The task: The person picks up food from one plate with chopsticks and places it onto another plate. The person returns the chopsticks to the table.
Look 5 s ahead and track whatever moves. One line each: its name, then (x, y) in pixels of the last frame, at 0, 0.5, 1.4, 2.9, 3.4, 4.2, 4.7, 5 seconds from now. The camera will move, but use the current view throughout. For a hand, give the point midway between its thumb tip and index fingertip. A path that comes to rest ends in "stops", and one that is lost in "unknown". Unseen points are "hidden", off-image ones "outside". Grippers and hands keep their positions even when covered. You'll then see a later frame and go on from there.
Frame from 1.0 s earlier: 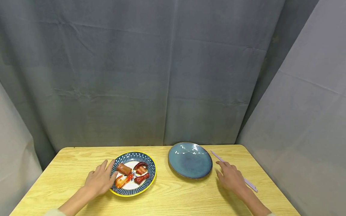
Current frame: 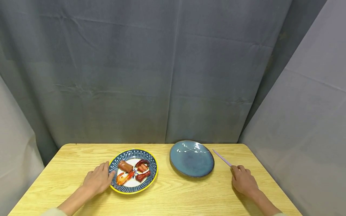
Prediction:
pair of lavender chopsticks: (232, 167) (236, 170) (236, 172) (236, 175) (235, 170) (217, 168) (202, 172) (195, 176)
right hand: (236, 169) (241, 169) (241, 172) (242, 178) (240, 173) (221, 165) (205, 176) (198, 179)

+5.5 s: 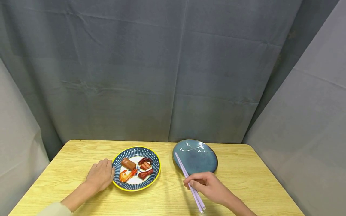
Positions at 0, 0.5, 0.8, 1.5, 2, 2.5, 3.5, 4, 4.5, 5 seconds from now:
pair of lavender chopsticks: (189, 180) (184, 183) (181, 181) (175, 174) (173, 172) (171, 171) (172, 166) stops
right hand: (192, 180) (187, 184) (184, 183) (178, 177) (178, 175) (180, 167) (181, 162) (183, 160) (182, 160) (182, 157)

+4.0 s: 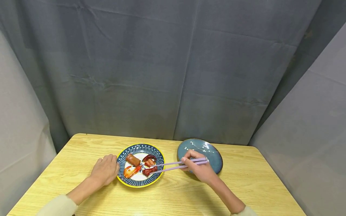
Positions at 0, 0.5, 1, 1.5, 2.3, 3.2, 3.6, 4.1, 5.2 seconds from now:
pair of lavender chopsticks: (178, 165) (177, 165) (177, 163) (176, 163) (182, 161) (196, 153) (202, 153) (210, 155) (217, 159)
small red chicken drumstick: (149, 171) (149, 171) (149, 171) (149, 170) (152, 166) (165, 153) (171, 152) (178, 153) (188, 157)
right hand: (188, 159) (187, 159) (186, 156) (188, 154) (194, 152) (209, 145) (215, 146) (222, 148) (229, 152)

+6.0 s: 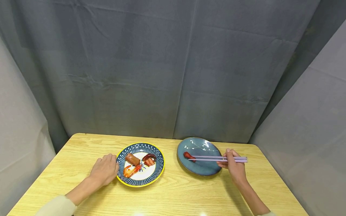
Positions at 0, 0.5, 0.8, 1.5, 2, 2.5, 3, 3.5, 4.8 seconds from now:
pair of lavender chopsticks: (218, 158) (217, 157) (213, 156) (197, 153) (186, 154) (180, 155) (179, 155) (177, 155) (181, 154)
right hand: (229, 152) (228, 151) (224, 149) (207, 147) (197, 147) (191, 148) (189, 148) (187, 148) (194, 146)

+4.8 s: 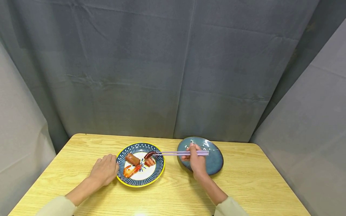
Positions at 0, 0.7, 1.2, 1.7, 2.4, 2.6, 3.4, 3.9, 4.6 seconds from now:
pair of lavender chopsticks: (181, 154) (193, 147) (204, 147) (214, 147) (221, 150) (220, 151) (220, 153) stops
dark red curved octopus tentacle: (151, 154) (162, 143) (172, 141) (182, 141) (188, 143) (189, 145) (190, 148) stops
right hand: (194, 146) (206, 142) (217, 141) (227, 142) (232, 145) (232, 146) (232, 147) stops

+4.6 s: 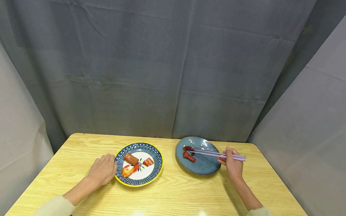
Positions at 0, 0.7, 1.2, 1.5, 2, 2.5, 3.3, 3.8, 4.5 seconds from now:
pair of lavender chopsticks: (217, 154) (213, 152) (196, 154) (188, 155) (180, 154) (176, 153) (173, 151) (171, 152) (170, 150)
right hand: (229, 149) (224, 146) (207, 147) (199, 148) (189, 146) (183, 144) (180, 143) (178, 143) (177, 141)

